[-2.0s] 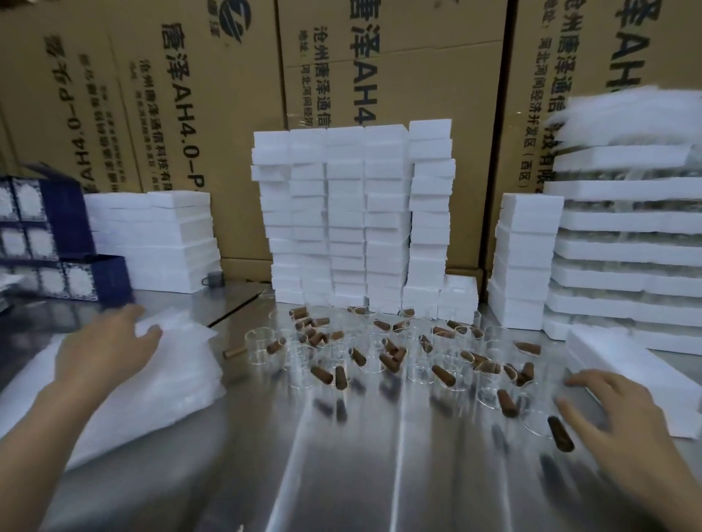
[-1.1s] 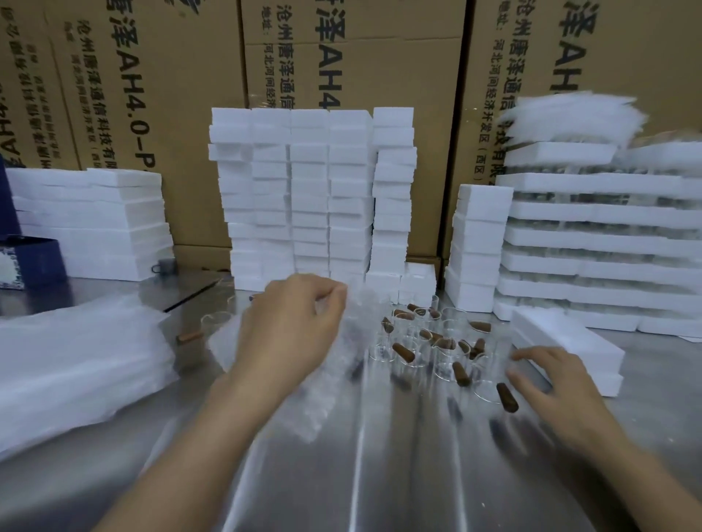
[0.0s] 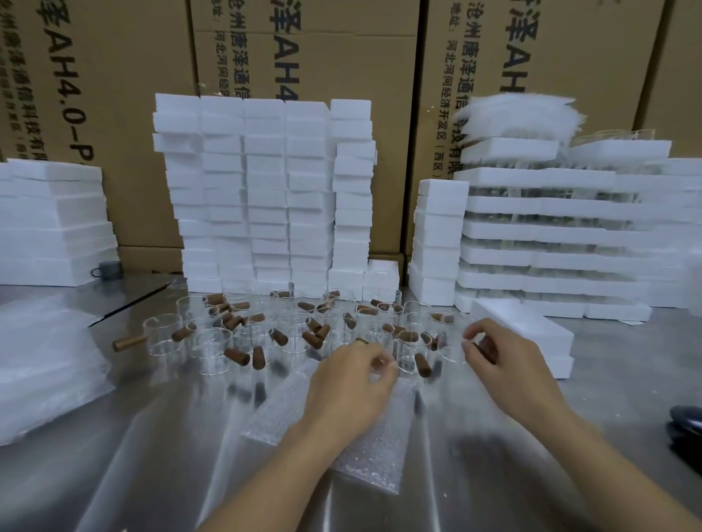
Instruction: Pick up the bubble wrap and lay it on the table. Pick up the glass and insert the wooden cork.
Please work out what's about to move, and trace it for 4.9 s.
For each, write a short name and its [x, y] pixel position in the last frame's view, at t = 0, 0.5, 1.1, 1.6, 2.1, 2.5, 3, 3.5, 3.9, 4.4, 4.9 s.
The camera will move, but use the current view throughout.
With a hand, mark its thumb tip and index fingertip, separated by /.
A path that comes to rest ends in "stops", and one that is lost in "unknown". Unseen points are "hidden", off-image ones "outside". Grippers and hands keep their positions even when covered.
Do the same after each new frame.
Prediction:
glass cup with wooden handle: [460, 340] [409, 334] [398, 328] [399, 325] [400, 322] [394, 330] [399, 333] [404, 330] [411, 333] [409, 342] [410, 339]
left hand: [395, 358]/[394, 361] [424, 355]/[391, 304] [413, 352]/[385, 301] [415, 352]/[386, 303] [420, 349]/[384, 294] [418, 354]/[386, 305] [419, 349]/[386, 299] [420, 353]/[390, 308] [416, 353]/[387, 297] [414, 366]/[398, 299] [417, 366]/[397, 314]
right hand: [465, 343]/[465, 345] [434, 349]/[421, 333] [431, 345]/[433, 324] [436, 340]/[434, 323] [441, 328]/[436, 360] [434, 331]/[434, 365] [439, 329]/[433, 350] [406, 371]/[414, 318] [413, 362]/[426, 324] [411, 365]/[418, 318] [413, 365]/[421, 318]

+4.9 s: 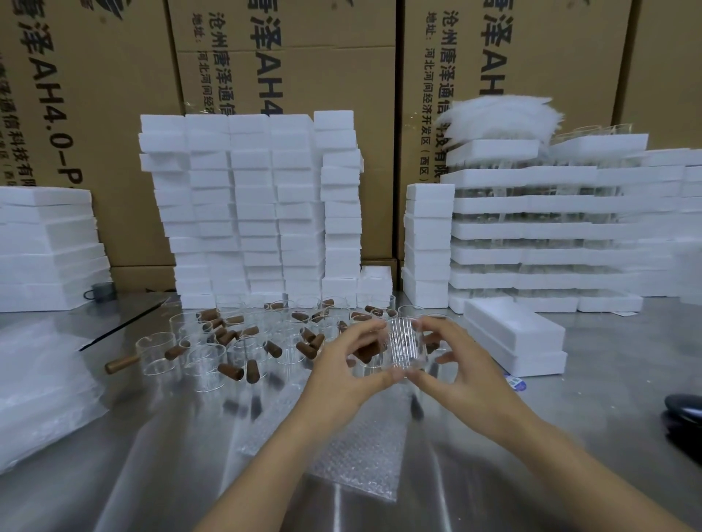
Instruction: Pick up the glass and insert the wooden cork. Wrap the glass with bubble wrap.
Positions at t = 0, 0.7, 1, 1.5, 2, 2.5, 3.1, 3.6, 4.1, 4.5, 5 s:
clear bubble wrap pouch: [343, 444] [343, 444] [343, 444] [343, 444] [338, 435] [339, 433] [363, 387] [353, 375] [366, 393] [382, 370] [360, 380]
glass cup with wooden handle: [401, 343] [400, 361] [398, 364] [389, 364] [435, 303] [408, 327] [390, 353] [394, 355] [383, 368] [390, 351] [389, 336]
left hand: [409, 370]/[387, 319] [401, 380]/[390, 318] [402, 387]/[397, 340] [377, 381]/[381, 341] [404, 419]/[374, 414] [402, 415]/[370, 415] [352, 336]/[354, 356] [390, 343]/[388, 359] [380, 338]/[382, 347] [366, 328]/[370, 329] [370, 327]/[335, 298]
right hand: [405, 370]/[411, 322] [406, 377]/[398, 338] [401, 390]/[402, 337] [417, 368]/[402, 353] [458, 322]/[449, 326] [436, 339]/[431, 344] [420, 357]/[416, 365] [416, 359]/[413, 360] [403, 372]/[400, 372] [416, 353]/[410, 357] [419, 346]/[410, 345]

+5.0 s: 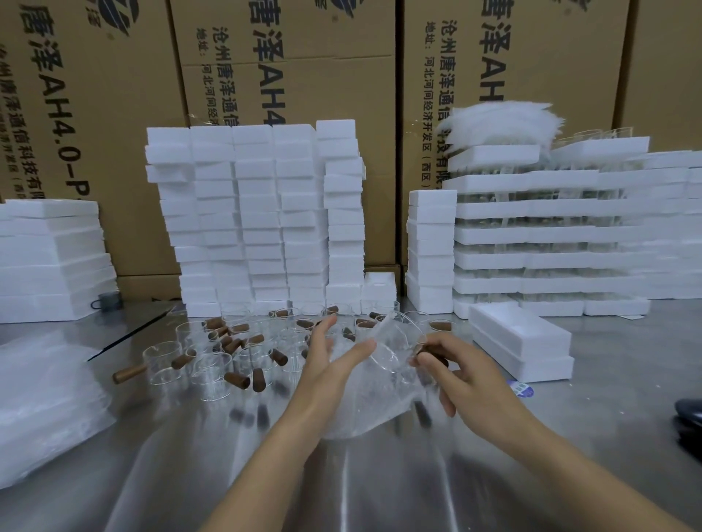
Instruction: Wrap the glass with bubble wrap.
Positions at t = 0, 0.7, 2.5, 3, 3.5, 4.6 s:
clear bubble wrap pouch: [367, 389] [373, 383] [437, 376] [436, 378] [433, 379] [392, 362]
glass cup with wooden handle: [395, 343] [390, 365] [406, 355] [408, 350] [397, 357] [366, 352]
left hand: [376, 335]/[340, 306] [356, 354]/[360, 346] [424, 365]/[410, 345] [407, 355]/[392, 328] [406, 354]/[400, 347] [352, 317]/[362, 316]
right hand: [425, 353]/[416, 352] [418, 364]/[414, 368] unknown

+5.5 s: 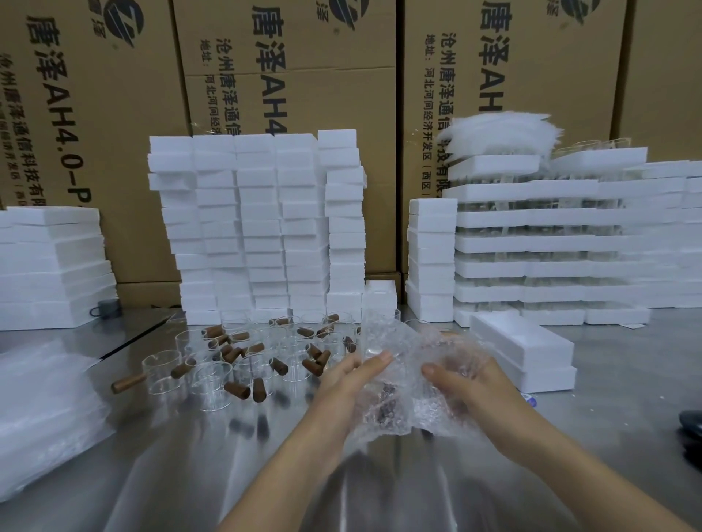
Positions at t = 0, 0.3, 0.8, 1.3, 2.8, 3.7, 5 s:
clear bubble wrap pouch: [408, 382] [409, 386] [407, 414] [401, 397] [399, 407] [404, 406] [387, 379]
glass cup with wooden handle: [384, 375] [387, 377] [398, 400] [391, 384] [396, 396] [398, 396] [384, 378]
left hand: [396, 356]/[383, 353] [391, 354]/[381, 351] [426, 388]/[411, 385] [418, 390]/[389, 350] [421, 381]/[412, 375] [420, 367]/[416, 368] [417, 380]/[400, 366]
right hand: [426, 366]/[421, 350] [422, 369]/[415, 360] [414, 383]/[402, 387] [419, 359]/[418, 334] [409, 379]/[439, 357] [412, 377]/[405, 400] [415, 387]/[405, 369]

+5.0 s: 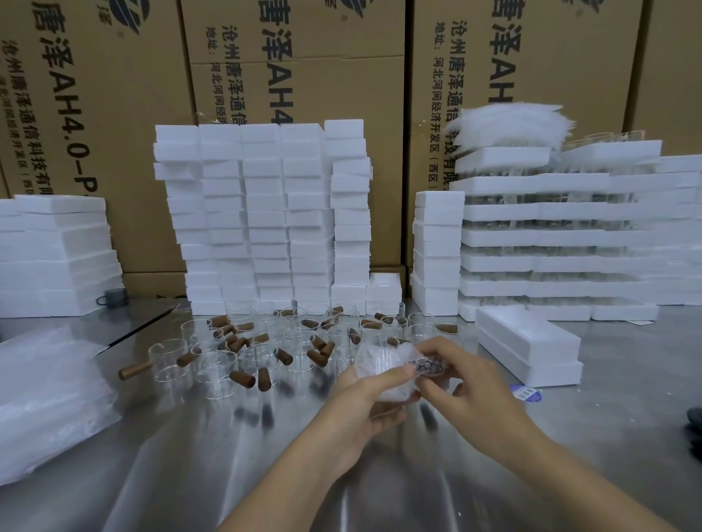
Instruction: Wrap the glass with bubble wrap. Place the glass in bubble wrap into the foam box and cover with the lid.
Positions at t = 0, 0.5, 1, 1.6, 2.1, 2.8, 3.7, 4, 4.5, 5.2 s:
clear bubble wrap pouch: [393, 371] [394, 377] [346, 359] [307, 339] [268, 318] [364, 373] [364, 396] [366, 388] [360, 402] [360, 402]
glass cup with wooden handle: [389, 370] [388, 378] [347, 362] [312, 343] [271, 321] [362, 373] [363, 396] [366, 389] [362, 395] [362, 395]
white foam box base: [529, 333] [529, 333] [525, 332] [460, 302] [368, 412] [379, 423] stops
left hand: [423, 372]/[405, 358] [416, 364]/[397, 368] [349, 330]/[355, 341] [301, 314]/[318, 324] [266, 292]/[275, 301] [388, 373]/[357, 350] [371, 352]/[360, 339] [387, 377]/[369, 365] [379, 363]/[366, 351] [360, 352]/[366, 357]
right hand: [420, 379]/[411, 361] [420, 388]/[415, 354] [518, 361]/[534, 337] [486, 341]/[487, 328] [431, 426]/[431, 414] [430, 431]/[432, 416] [429, 432]/[432, 417] [430, 430]/[433, 418] [427, 371]/[423, 372] [441, 363]/[430, 378]

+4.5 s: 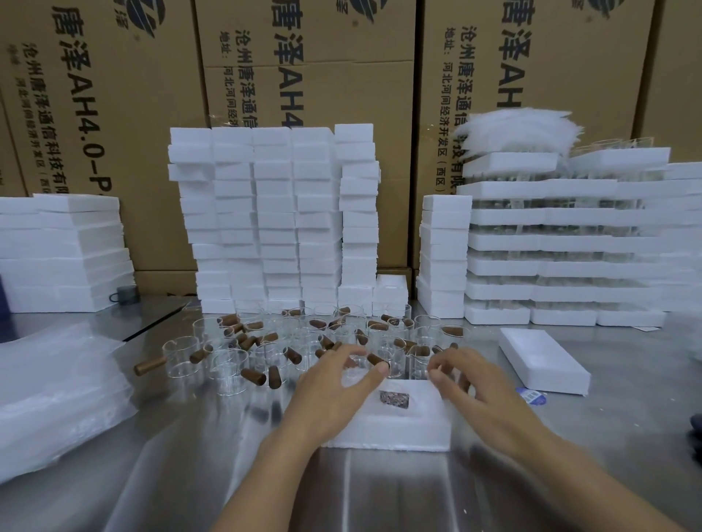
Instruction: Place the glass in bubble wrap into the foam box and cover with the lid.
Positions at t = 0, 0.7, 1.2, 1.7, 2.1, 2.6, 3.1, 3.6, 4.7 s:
white foam lid: [543, 360] [543, 360] [540, 354] [429, 298] [394, 345] [374, 379] [370, 386] [377, 395] [395, 380]
left hand: [387, 363]/[374, 351] [369, 352]/[374, 357] [372, 353]/[371, 360] [341, 319]/[345, 319] [333, 331]/[336, 313] [325, 363]/[334, 347] [325, 365]/[337, 354] [328, 371]/[338, 359] [332, 360]/[335, 376]
right hand: [434, 372]/[429, 372] [448, 364]/[436, 379] [529, 381]/[541, 357] [479, 311]/[472, 320] [450, 337]/[441, 336] [435, 341]/[432, 358] [435, 346]/[433, 367] [433, 361]/[439, 392] [436, 370]/[429, 375]

